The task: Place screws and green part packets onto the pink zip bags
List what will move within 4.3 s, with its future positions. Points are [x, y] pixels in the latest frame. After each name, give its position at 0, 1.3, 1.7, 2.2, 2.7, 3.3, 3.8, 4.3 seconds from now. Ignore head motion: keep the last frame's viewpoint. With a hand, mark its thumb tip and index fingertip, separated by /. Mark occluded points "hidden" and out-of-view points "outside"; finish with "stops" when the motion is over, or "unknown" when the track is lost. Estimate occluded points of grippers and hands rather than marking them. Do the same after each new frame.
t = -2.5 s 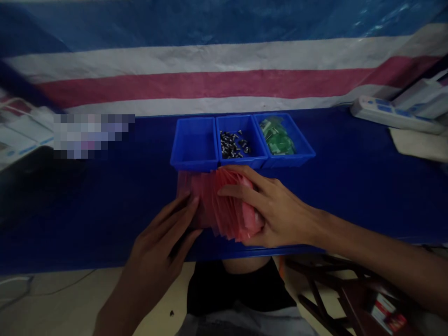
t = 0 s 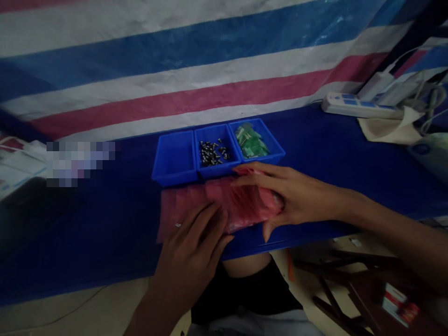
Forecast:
stack of pink zip bags: [221, 205] [226, 202] [225, 199] [224, 201] [230, 199] stops
left hand: [226, 233]/[229, 214] [269, 216]/[266, 198] [235, 225]/[236, 203] [204, 225]/[204, 197] [215, 220]/[217, 200] [209, 166]/[207, 163] [209, 165]/[199, 165] [209, 168]/[203, 162]
right hand: [257, 241]/[230, 184] [302, 212]/[280, 196] [277, 205]/[268, 201] [243, 211]/[236, 199] [209, 150]/[225, 163] [182, 147]/[211, 161] [202, 159]/[191, 159] [187, 129]/[208, 142]

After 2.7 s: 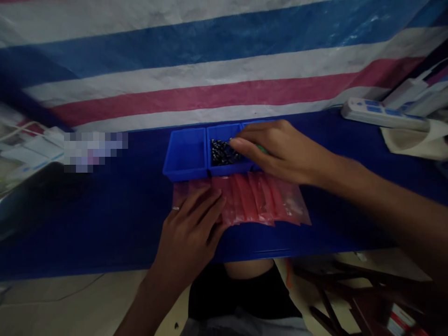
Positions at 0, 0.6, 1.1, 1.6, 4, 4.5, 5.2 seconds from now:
pile of small screws: [224, 152] hidden hidden [233, 154] [232, 189] stops
left hand: [223, 220]/[227, 200] [220, 165]/[217, 162] [221, 164]/[210, 163] [221, 167]/[214, 160] [215, 166]/[211, 165] [214, 170]/[215, 165] [213, 167]/[216, 165]
right hand: [225, 149]/[237, 164] [195, 144]/[221, 160] [213, 157]/[202, 156] [201, 126]/[221, 141] [211, 160]/[218, 166] [215, 148]/[227, 155] [216, 156]/[225, 158]

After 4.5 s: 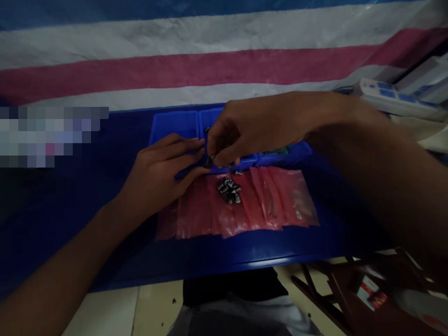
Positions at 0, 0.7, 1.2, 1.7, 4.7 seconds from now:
right hand: [208, 138]/[222, 146] [209, 148]/[219, 149] [197, 176]/[220, 171] [203, 178]/[210, 174] [194, 142]/[214, 149]

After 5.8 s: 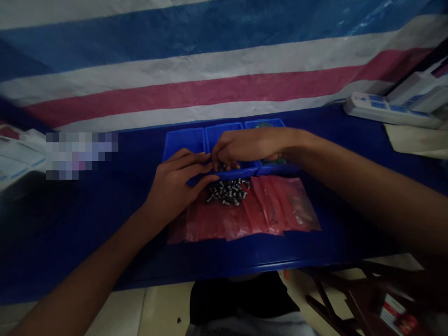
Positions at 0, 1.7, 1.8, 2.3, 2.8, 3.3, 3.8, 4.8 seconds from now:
large bunch of green packets: [262, 130] [262, 130] [262, 130] [264, 145] [272, 145] [263, 131] [165, 179] [236, 197]
right hand: [224, 161]/[222, 176] [264, 139]/[258, 133] [264, 142]/[258, 129] [265, 162]/[252, 141] [262, 149]/[250, 132] [250, 135]/[225, 108] [189, 182]/[153, 149] [243, 195]/[236, 175]

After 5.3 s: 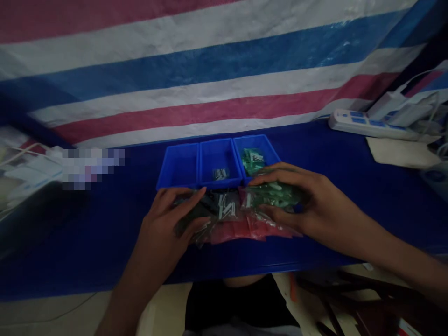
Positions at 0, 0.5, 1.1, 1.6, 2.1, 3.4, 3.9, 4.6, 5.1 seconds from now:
large bunch of green packets: [234, 203] [230, 206] [212, 215] [222, 210] [227, 206] [211, 210] [216, 216] stops
small bunch of green packets: [253, 161] [253, 161] [253, 161] [253, 161] [253, 161] [253, 161] [238, 172] [207, 198] [232, 201]
green part packet: [221, 174] [221, 174] [225, 169] [223, 156] hidden hidden hidden hidden hidden
left hand: [205, 213]/[206, 190] [201, 216]/[207, 216] [219, 170]/[229, 170] [228, 160]/[222, 158] [208, 223]/[216, 203] [243, 261]/[257, 246] [254, 275]/[270, 265] [196, 217]/[185, 192] [216, 226]/[218, 204]
right hand: [259, 203]/[247, 187] [249, 203]/[238, 194] [249, 216]/[227, 212] [275, 205]/[253, 195] [264, 196]/[245, 189] [246, 205]/[246, 196] unknown

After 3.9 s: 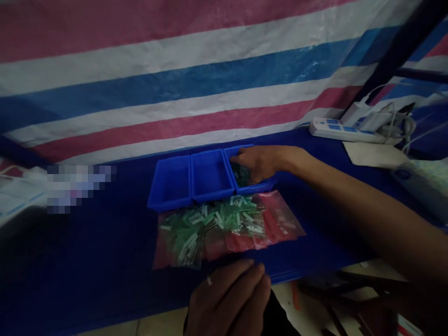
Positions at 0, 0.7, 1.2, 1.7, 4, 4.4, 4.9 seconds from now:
small bunch of green packets: [232, 186] [201, 216] [227, 215] stops
left hand: [255, 293]/[270, 280] [192, 236]/[180, 211] [213, 242]/[214, 220] [191, 246]/[199, 231] [201, 201]/[204, 191] [198, 200]/[205, 191] [194, 195]/[202, 190]

